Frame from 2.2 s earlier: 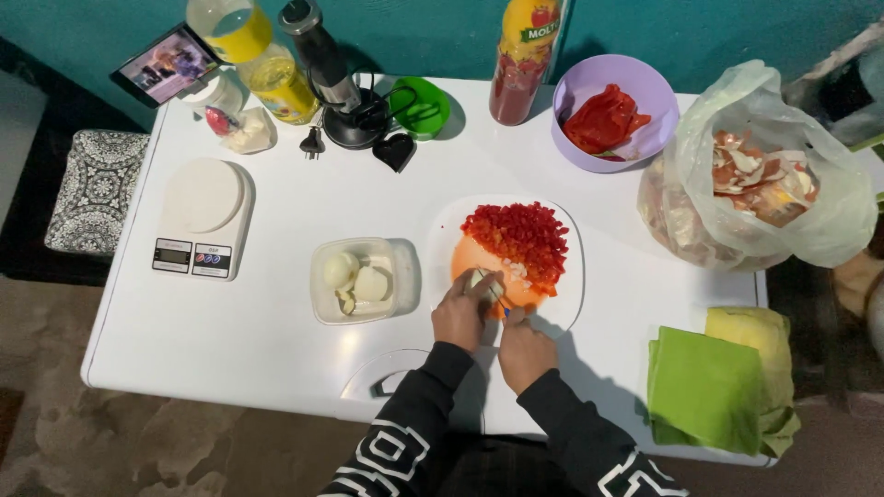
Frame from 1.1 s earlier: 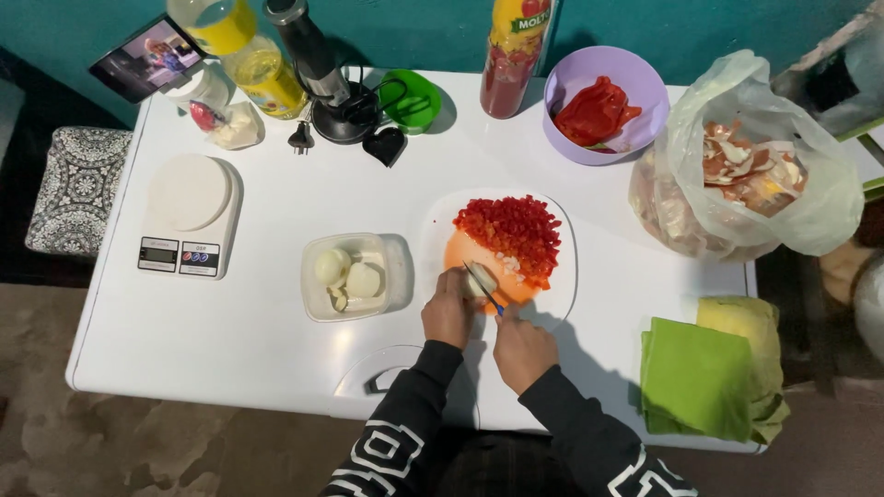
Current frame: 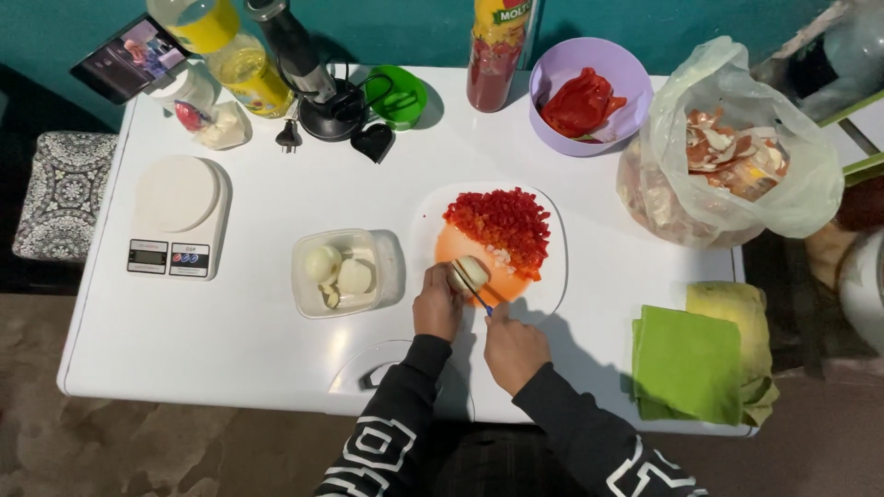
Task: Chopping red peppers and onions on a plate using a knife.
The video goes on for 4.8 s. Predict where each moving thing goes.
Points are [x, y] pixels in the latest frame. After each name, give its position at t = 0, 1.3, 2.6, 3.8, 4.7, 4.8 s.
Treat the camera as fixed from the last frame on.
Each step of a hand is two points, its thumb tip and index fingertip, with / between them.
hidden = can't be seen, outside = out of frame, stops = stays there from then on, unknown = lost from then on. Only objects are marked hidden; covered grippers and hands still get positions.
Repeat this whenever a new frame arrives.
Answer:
blue-handled knife: [478, 294] [497, 320] [476, 294] [489, 307] [468, 294] [467, 295]
left hand: [466, 292]/[449, 269] [468, 289]/[448, 267] [457, 294]/[467, 260] [465, 294]/[448, 266] [464, 291]/[451, 275] [461, 292]/[452, 274]
right hand: [488, 325]/[503, 320] [516, 352]/[528, 339] [481, 321]/[490, 314] [498, 333]/[513, 332] [477, 324]/[487, 316] [479, 323]/[489, 314]

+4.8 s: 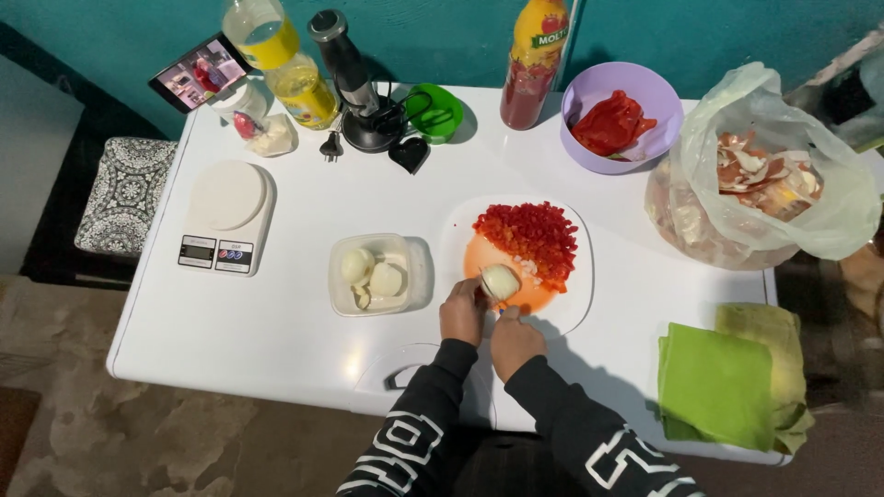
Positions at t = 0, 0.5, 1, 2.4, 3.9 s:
blue-handled knife: [493, 301] [505, 314] [528, 324] [554, 314] [525, 268]
left hand: [488, 298]/[479, 280] [485, 294]/[486, 266] [490, 297]/[489, 265] [497, 296]/[503, 260] [506, 301]/[488, 253]
right hand: [504, 329]/[514, 322] [518, 347]/[530, 333] [543, 355]/[556, 355] [560, 344]/[563, 326] [513, 292]/[518, 289]

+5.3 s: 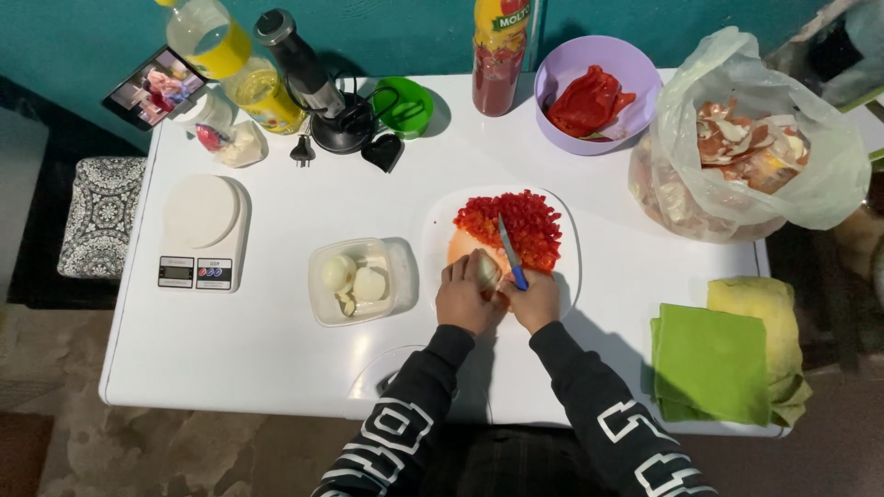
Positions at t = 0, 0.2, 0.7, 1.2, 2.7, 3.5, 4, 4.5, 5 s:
blue-handled knife: [511, 257] [513, 255] [517, 285] [500, 276] [494, 286] [488, 283] [495, 291] [509, 293] [484, 282]
left hand: [496, 296]/[475, 249] [497, 297]/[474, 247] [483, 287]/[472, 249] [489, 290]/[471, 250] [481, 285]/[461, 253] [474, 286]/[460, 255] [474, 290]/[460, 255] [477, 287]/[459, 250] [475, 285]/[459, 261]
right hand: [502, 281]/[508, 285] [501, 281]/[506, 281] [526, 311]/[531, 277] [514, 307]/[505, 277] [506, 316]/[514, 306] [500, 315]/[509, 303] [506, 317]/[519, 308] [519, 324]/[533, 325] [502, 312]/[511, 297]

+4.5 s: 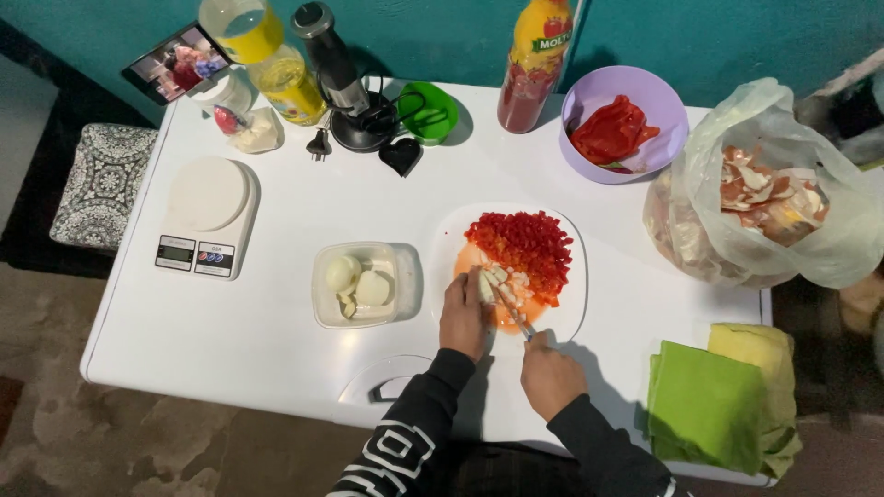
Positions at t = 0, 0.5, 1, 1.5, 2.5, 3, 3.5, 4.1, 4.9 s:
blue-handled knife: [518, 318] [494, 303] [500, 312] [518, 323] [492, 311] [490, 302] [502, 316] stops
left hand: [486, 307]/[473, 268] [485, 305]/[471, 279] [480, 307]/[472, 284] [484, 306]/[473, 286] [478, 306]/[473, 290] [484, 310]/[474, 288] stops
right hand: [526, 350]/[539, 352] [509, 336]/[519, 321] [510, 339]/[527, 325] [527, 351]/[542, 343] [507, 340]/[516, 330] [503, 330]/[516, 322] [511, 347]/[527, 338] [507, 331]/[516, 337] [504, 338]/[526, 322]

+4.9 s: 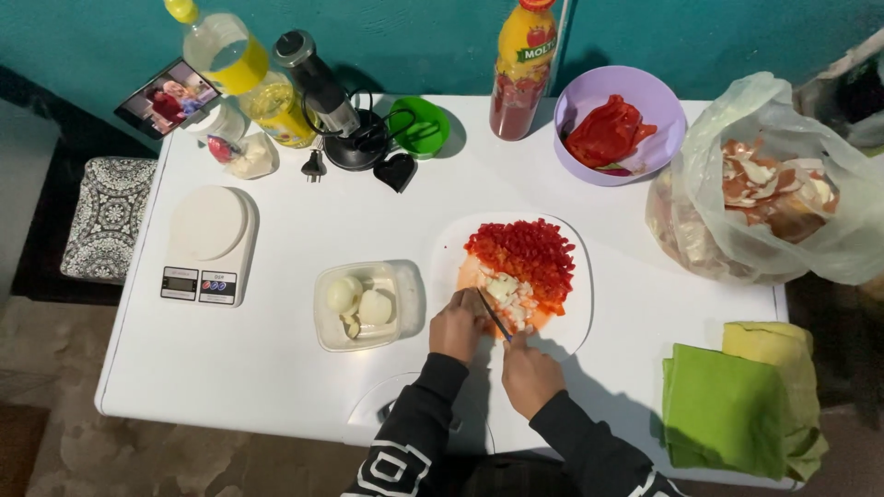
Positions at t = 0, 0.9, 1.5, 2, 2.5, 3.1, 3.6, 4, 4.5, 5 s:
blue-handled knife: [499, 322] [493, 323] [487, 315] [498, 329] [526, 345] [528, 303] [546, 341] [571, 305] [547, 301] [552, 277]
peeled onion half: [497, 294] [494, 294] [495, 294] [499, 296] [502, 297] [509, 282] [509, 283] [518, 283] [508, 276] [502, 276]
left hand: [478, 321]/[473, 292] [474, 315]/[467, 292] [473, 316]/[465, 298] [484, 318]/[467, 289] [481, 317]/[469, 290] [477, 262]/[476, 250] [461, 277]/[466, 259] [493, 284]/[501, 267] [468, 305]/[469, 273] [512, 316]/[526, 281]
right hand: [504, 349]/[526, 331] [501, 347]/[519, 337] [497, 338]/[507, 337] [507, 352]/[520, 341] [531, 368]/[545, 368] [543, 314]/[553, 308] [572, 351]/[581, 349] [597, 318]/[605, 317] [565, 311]/[576, 309] [581, 298]/[581, 302]

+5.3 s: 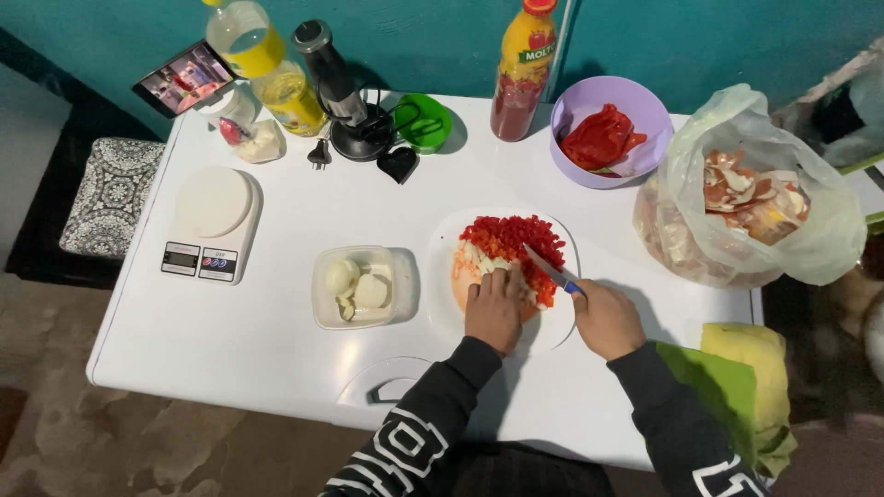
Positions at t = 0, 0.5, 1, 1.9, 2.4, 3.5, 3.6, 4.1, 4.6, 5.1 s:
blue-handled knife: [555, 275] [534, 288] [527, 300] [529, 318] [520, 321] [492, 319] [505, 337] [491, 321] [504, 347] [478, 319]
peeled onion half: [370, 291] [371, 297] [372, 302] [473, 304] [482, 305] [477, 305] stops
left hand: [512, 302]/[513, 259] [363, 280]/[381, 262] [362, 292]/[371, 286] [474, 321]/[470, 292] [488, 327]/[480, 303] [479, 326]/[478, 297] [475, 326]/[478, 298] [478, 324]/[464, 303] [478, 325]/[467, 311] [469, 327]/[466, 314]
right hand: [573, 293]/[573, 293] [553, 309]/[553, 292] [547, 323]/[546, 303] [548, 341]/[548, 323] [541, 358]/[532, 325] [508, 354]/[498, 323] [519, 371]/[505, 334] [505, 363]/[497, 325] [524, 396]/[510, 348] [497, 358]/[485, 318]

